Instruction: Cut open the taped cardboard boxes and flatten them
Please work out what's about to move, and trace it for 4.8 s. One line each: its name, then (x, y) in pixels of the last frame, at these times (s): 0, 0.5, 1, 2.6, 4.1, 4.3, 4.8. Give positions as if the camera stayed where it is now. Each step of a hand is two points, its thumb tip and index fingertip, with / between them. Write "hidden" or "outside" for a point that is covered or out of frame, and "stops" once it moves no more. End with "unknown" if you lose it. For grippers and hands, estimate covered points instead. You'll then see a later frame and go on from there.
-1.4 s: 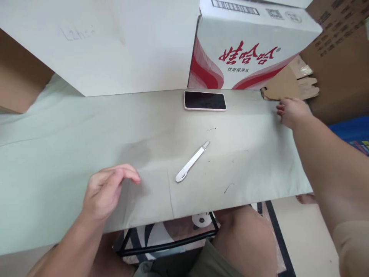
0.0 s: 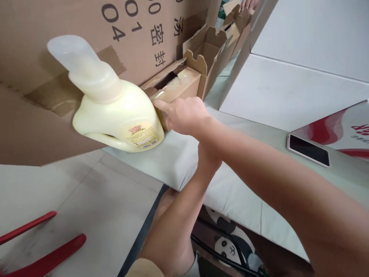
small taped cardboard box: (176, 88) (175, 90) (174, 93) (307, 190) (311, 178) (313, 177) (310, 173)
right hand: (167, 116)/(157, 108) (174, 118)/(158, 98) (171, 111)/(171, 104) (307, 232)/(314, 206) (304, 230)/(315, 193) (305, 225)/(317, 192) (307, 216)/(312, 194)

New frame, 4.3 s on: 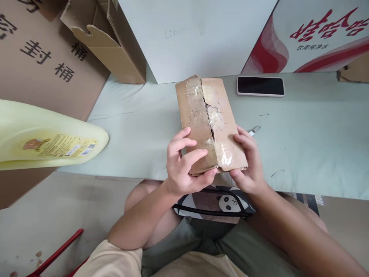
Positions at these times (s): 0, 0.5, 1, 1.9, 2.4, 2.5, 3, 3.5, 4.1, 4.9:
white utility knife: (253, 132) (253, 132) (253, 132) (250, 131) (310, 135) (304, 145) (277, 192) (250, 203) (257, 204) (259, 211)
left hand: (217, 171)/(204, 153) (212, 165)/(205, 152) (214, 171)/(213, 152) (211, 171)/(222, 158) (212, 171)/(220, 157) (212, 171)/(219, 157) (214, 171)/(216, 158) (213, 171)/(218, 157) (213, 170)/(217, 157) (214, 171)/(209, 165)
right hand: (227, 172)/(232, 137) (231, 163)/(228, 141) (229, 163)/(226, 144) (238, 147)/(238, 146) (345, 140)/(326, 156) unknown

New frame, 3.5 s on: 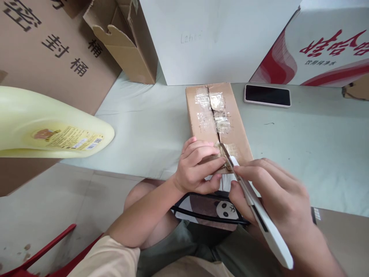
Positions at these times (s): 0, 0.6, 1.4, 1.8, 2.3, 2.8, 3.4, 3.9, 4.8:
small taped cardboard box: (217, 127) (217, 126) (218, 127) (219, 127) (218, 127) (219, 127) (231, 135) (234, 136) (222, 158)
white utility knife: (258, 209) (265, 211) (268, 218) (275, 222) (271, 186) (269, 162) (283, 167) (282, 171) (277, 177)
left hand: (219, 174)/(225, 161) (220, 173)/(224, 161) (222, 174)/(216, 168) (221, 174)/(217, 167) (221, 176)/(217, 167) (204, 172)/(205, 152) (216, 179)/(211, 140) (227, 189)/(223, 151) (211, 182)/(223, 152)
right hand: (238, 178)/(235, 182) (240, 176)/(239, 182) (242, 180)/(243, 185) (249, 185)/(250, 193) unknown

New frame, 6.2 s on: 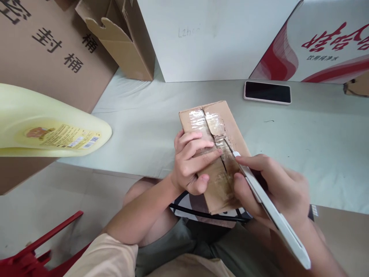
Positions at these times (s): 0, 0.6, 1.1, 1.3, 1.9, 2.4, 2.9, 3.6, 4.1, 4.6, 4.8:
small taped cardboard box: (217, 155) (218, 156) (220, 155) (220, 155) (226, 158) (222, 158) (222, 158) (225, 157) (222, 154) (208, 137) (208, 138)
white utility knife: (268, 206) (275, 214) (293, 227) (307, 226) (292, 167) (257, 170) (266, 182) (279, 156) (284, 144) (257, 146) (254, 147)
left hand: (207, 178)/(223, 155) (207, 177)/(222, 155) (206, 177)/(223, 154) (207, 178)/(224, 155) (211, 179)/(226, 156) (211, 179)/(225, 156) (212, 178)/(226, 156) (210, 175)/(223, 157) (205, 166)/(218, 152) (191, 147)/(205, 135) (191, 146)/(205, 134)
right hand: (241, 172)/(236, 169) (244, 176)/(242, 176) (253, 184)/(252, 189) (263, 188)/(259, 192) (263, 160)/(256, 147) (242, 165)/(236, 156) (249, 173)/(246, 168) unknown

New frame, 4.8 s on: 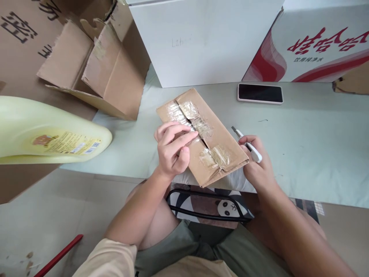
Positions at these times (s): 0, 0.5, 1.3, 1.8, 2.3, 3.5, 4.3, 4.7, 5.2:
small taped cardboard box: (202, 138) (197, 140) (190, 135) (179, 128) (194, 137) (218, 142) (204, 153) (208, 153) (221, 148)
white utility knife: (248, 145) (243, 152) (238, 145) (237, 142) (276, 136) (260, 125) (230, 135) (235, 135) (243, 132)
left hand: (187, 147)/(200, 135) (169, 151)/(192, 131) (169, 147)/(187, 129) (149, 143)/(165, 120) (147, 129)/(160, 129) (189, 131)/(195, 136) (177, 150)/(192, 135) (180, 152)/(198, 137) (203, 150)/(212, 135)
right hand: (237, 144)/(240, 145) (224, 178)/(234, 163) (218, 166)/(230, 150) (226, 153)/(236, 146) (230, 179)/(250, 170) (237, 151)/(243, 142) (216, 165)/(215, 159) (222, 164)/(219, 158) (231, 163)/(224, 153)

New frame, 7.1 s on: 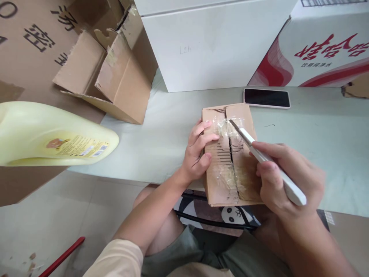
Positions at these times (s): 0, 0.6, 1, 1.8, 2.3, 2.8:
small taped cardboard box: (231, 155) (230, 155) (230, 155) (230, 155) (230, 156) (223, 138)
white utility knife: (268, 163) (261, 161) (260, 164) (265, 172) (273, 183) (305, 190)
left hand: (211, 156)/(218, 140) (211, 156)/(218, 140) (208, 156)/(218, 139) (208, 156)/(218, 140) (209, 156)/(218, 139) (200, 146)/(203, 128)
right hand: (257, 162)/(246, 152) (250, 159)/(242, 151) (247, 162)/(245, 153) (251, 166)/(248, 163) (257, 172)/(252, 171) (310, 198)/(287, 171)

